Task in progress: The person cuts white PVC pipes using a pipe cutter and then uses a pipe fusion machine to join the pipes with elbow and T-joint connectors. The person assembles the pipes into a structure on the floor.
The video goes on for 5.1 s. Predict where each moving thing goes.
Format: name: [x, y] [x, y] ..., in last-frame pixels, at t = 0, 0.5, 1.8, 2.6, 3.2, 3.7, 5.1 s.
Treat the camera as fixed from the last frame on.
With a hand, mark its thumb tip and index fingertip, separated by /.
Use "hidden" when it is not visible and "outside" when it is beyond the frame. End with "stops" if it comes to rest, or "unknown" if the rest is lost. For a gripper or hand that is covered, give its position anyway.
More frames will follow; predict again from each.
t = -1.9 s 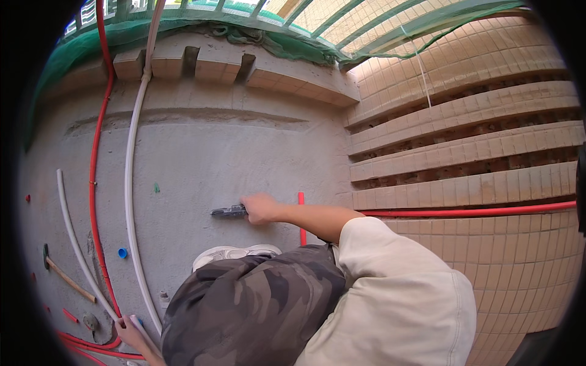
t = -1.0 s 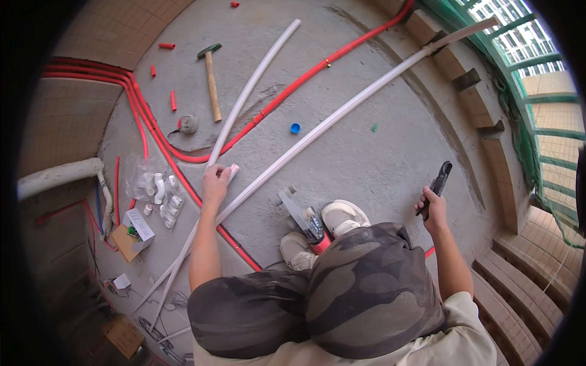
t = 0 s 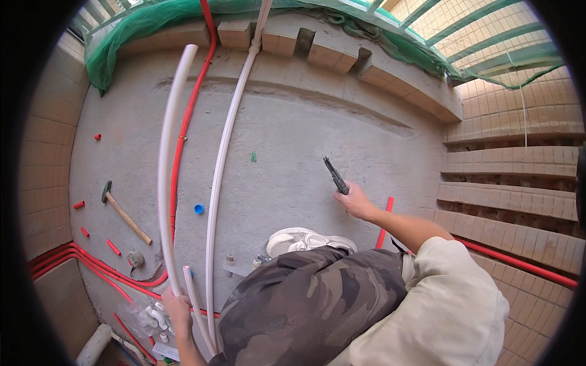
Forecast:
dark metal pipe cutter: [336, 177] [318, 187] [302, 126] [200, 252] [198, 222] stops
medium-length white pipe: [165, 169] [267, 151] [284, 146] [191, 262] [186, 233] [184, 229] [188, 234]
long white pipe: [205, 334] [205, 334] [205, 334] [211, 343] [193, 329] [198, 326] [203, 338]
left hand: [184, 301]/[182, 296] [252, 248]/[252, 246] [283, 250]/[271, 244] [218, 329]/[209, 328] [200, 310]/[192, 307] [206, 311]/[195, 308] [206, 309]/[198, 311]
right hand: [333, 196]/[339, 196] [316, 205]/[321, 202] [282, 135]/[286, 135] [190, 241]/[183, 246] [188, 205]/[179, 213] stops

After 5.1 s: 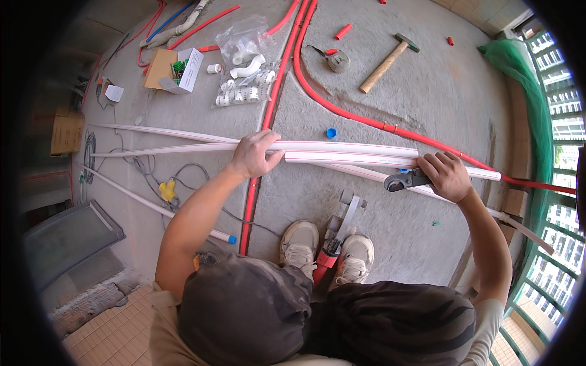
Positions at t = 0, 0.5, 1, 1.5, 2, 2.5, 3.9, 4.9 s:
dark metal pipe cutter: [408, 180] [409, 181] [409, 180] [409, 178] [409, 181] [411, 180] [465, 145] [383, 137]
medium-length white pipe: [396, 163] [398, 163] [400, 163] [399, 161] [398, 164] [396, 164] [442, 116] [442, 116]
long white pipe: [247, 146] [249, 147] [251, 147] [247, 146] [248, 149] [249, 148] [274, 95] [304, 112]
left hand: [282, 152]/[278, 140] [281, 152]/[279, 142] [280, 153]/[281, 141] [282, 154]/[281, 141] [283, 155]/[279, 144] [285, 156]/[280, 144] [324, 99]/[314, 93] [379, 120]/[373, 114]
right hand: [426, 172]/[423, 161] [428, 174]/[423, 162] [428, 174]/[423, 161] [427, 172]/[424, 161] [427, 176]/[424, 164] [428, 175]/[424, 164] [447, 145]/[452, 140] [373, 159]/[386, 138]

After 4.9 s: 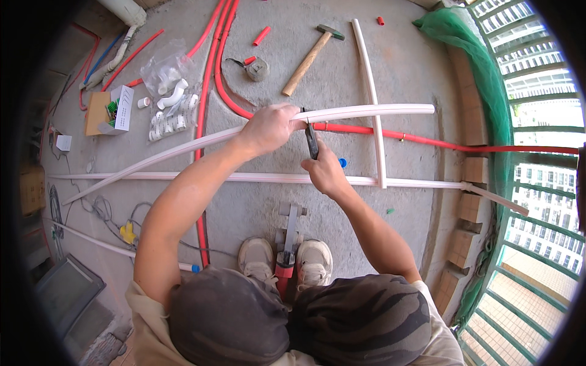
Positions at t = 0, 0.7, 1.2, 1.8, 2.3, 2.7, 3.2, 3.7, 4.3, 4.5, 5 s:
dark metal pipe cutter: [311, 139] [311, 133] [310, 132] [313, 151] [384, 210] stops
long white pipe: [220, 137] [230, 129] [230, 123] [161, 153] [125, 181] [130, 177] [118, 186] stops
short white pipe piece: hidden hidden hidden [372, 110] [372, 110] [333, 82] [210, 107] [170, 62] [192, 111] [220, 157] [189, 163]
clear plastic bag of fittings: [167, 70] [167, 70] [167, 70] [167, 70] [167, 70] [167, 70] [167, 70] [173, 67] [243, 74] [268, 128] [296, 152]
left hand: [303, 123]/[296, 118] [300, 115]/[296, 113] [298, 113]/[295, 109] [273, 133]/[263, 127] [187, 172]/[185, 168] [213, 170]/[211, 160] [183, 73]/[207, 95] [175, 64]/[177, 53] [218, 113]/[219, 99] [244, 161]/[243, 148] [212, 121]/[217, 113]
right hand: [306, 163]/[318, 138] [300, 152]/[308, 149] [297, 146]/[306, 146] [303, 171]/[315, 183] [352, 182]/[359, 159] [333, 87]/[328, 81] [301, 140]/[304, 130] [336, 177]/[339, 173] [322, 139]/[320, 119] [291, 150]/[294, 130] [330, 170]/[349, 152]

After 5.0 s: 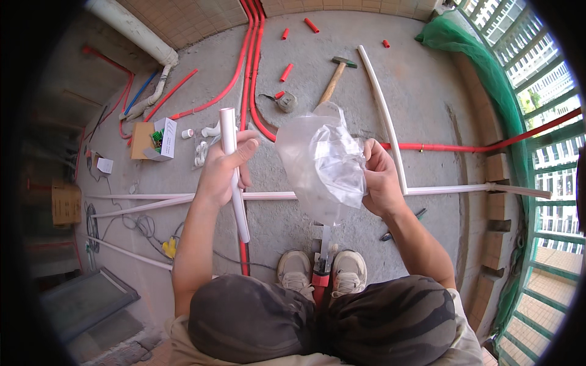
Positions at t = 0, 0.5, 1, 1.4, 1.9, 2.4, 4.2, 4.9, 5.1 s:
short white pipe piece: [234, 174] [240, 162] [239, 170] [245, 158] [262, 151] [268, 167] [241, 138] [248, 171] [252, 181]
clear plastic bag of fittings: [322, 165] [309, 159] [299, 164] [303, 171] [314, 179] [314, 188] [287, 168] [230, 107] [239, 101]
white elbow fitting: hidden hidden hidden hidden hidden hidden [330, 180] [320, 178] [307, 188]
white pipe fitting: hidden hidden hidden [280, 148] [280, 149] hidden hidden [287, 160] [277, 173]
left hand: [252, 141]/[255, 138] [276, 147]/[263, 136] [281, 153]/[252, 121] [297, 151]/[275, 142] [300, 154]/[279, 147] [298, 168]/[280, 159] [267, 146]/[261, 141] [285, 165]/[276, 147] [278, 176]/[275, 164]
right hand: [351, 175]/[365, 158] [346, 159]/[361, 160] [325, 180]/[312, 168] [315, 194]/[302, 177] [317, 197]/[313, 177] [319, 199]/[314, 185] [320, 161]/[301, 152] [307, 157]/[301, 163] [292, 166]/[289, 176]

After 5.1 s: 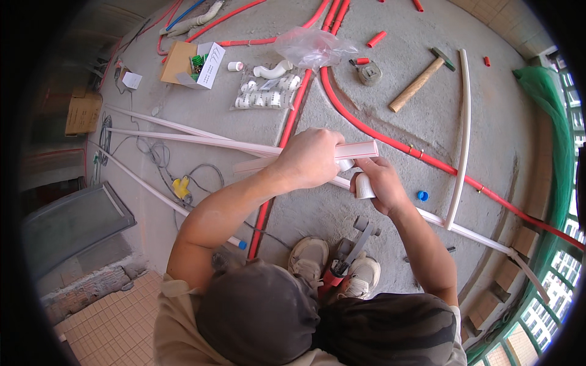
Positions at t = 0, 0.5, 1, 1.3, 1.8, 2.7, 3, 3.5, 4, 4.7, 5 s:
short white pipe piece: [307, 156] [268, 28] [286, 107] [290, 188] [312, 198] [344, 169] [341, 179] [284, 209] [290, 218] [283, 214] [299, 201]
white elbow fitting: [363, 186] [399, 210] [404, 269] [366, 344] [379, 255] [393, 231] [399, 227] [378, 263] [369, 260] [385, 255] [397, 244]
white pipe fitting: [344, 165] [289, 32] [315, 49] stops
left hand: [338, 160]/[338, 143] [287, 39]/[278, 35] [325, 107]/[316, 95] [332, 207]/[319, 185] [351, 234]/[342, 213] [294, 115]/[306, 134] [360, 223]/[349, 203] [315, 233]/[315, 219] [317, 238]/[314, 226] [315, 231]/[305, 221] [329, 210]/[323, 199]
right hand: [358, 154]/[347, 162] [412, 199]/[394, 198] [427, 277]/[395, 251] [395, 348]/[352, 332] [379, 229]/[371, 221] [395, 207]/[393, 195] [412, 197]/[396, 209] [382, 260]/[376, 249] [373, 258]/[362, 262] [392, 252]/[380, 256] [399, 245]/[398, 239]

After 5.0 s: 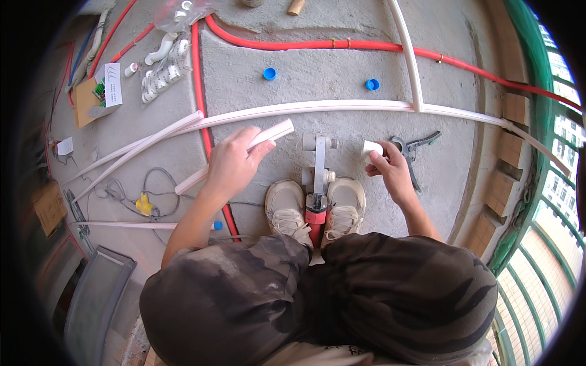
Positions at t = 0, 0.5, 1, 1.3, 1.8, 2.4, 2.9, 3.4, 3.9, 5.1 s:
dark metal pipe cutter: [408, 153] [406, 147] [417, 155] [436, 126] [330, 62] [328, 64] [326, 61] [324, 54] [329, 55] [338, 58]
short white pipe piece: [235, 154] [216, 130] [215, 98] [206, 80] [232, 65] [240, 71] [240, 68] [240, 63] [240, 57] [239, 73]
white elbow fitting: [372, 152] [371, 134] [371, 134] [371, 134] hidden hidden hidden hidden hidden hidden
left hand: [270, 147]/[260, 138] [259, 115]/[253, 102] [263, 82]/[254, 65] [274, 51]/[258, 30] [302, 43]/[294, 24] [309, 55]/[306, 34] [307, 51]/[305, 32] [305, 48]/[303, 29] [311, 43]/[307, 26] [308, 59]/[300, 33]
right hand: [372, 152]/[371, 146] [395, 146]/[409, 134] [427, 172]/[429, 138] [425, 141]/[430, 136] [324, 96]/[337, 61] [322, 99]/[338, 60] [323, 98]/[333, 66] [313, 86]/[322, 74] [312, 81]/[326, 77] [317, 85]/[335, 98]

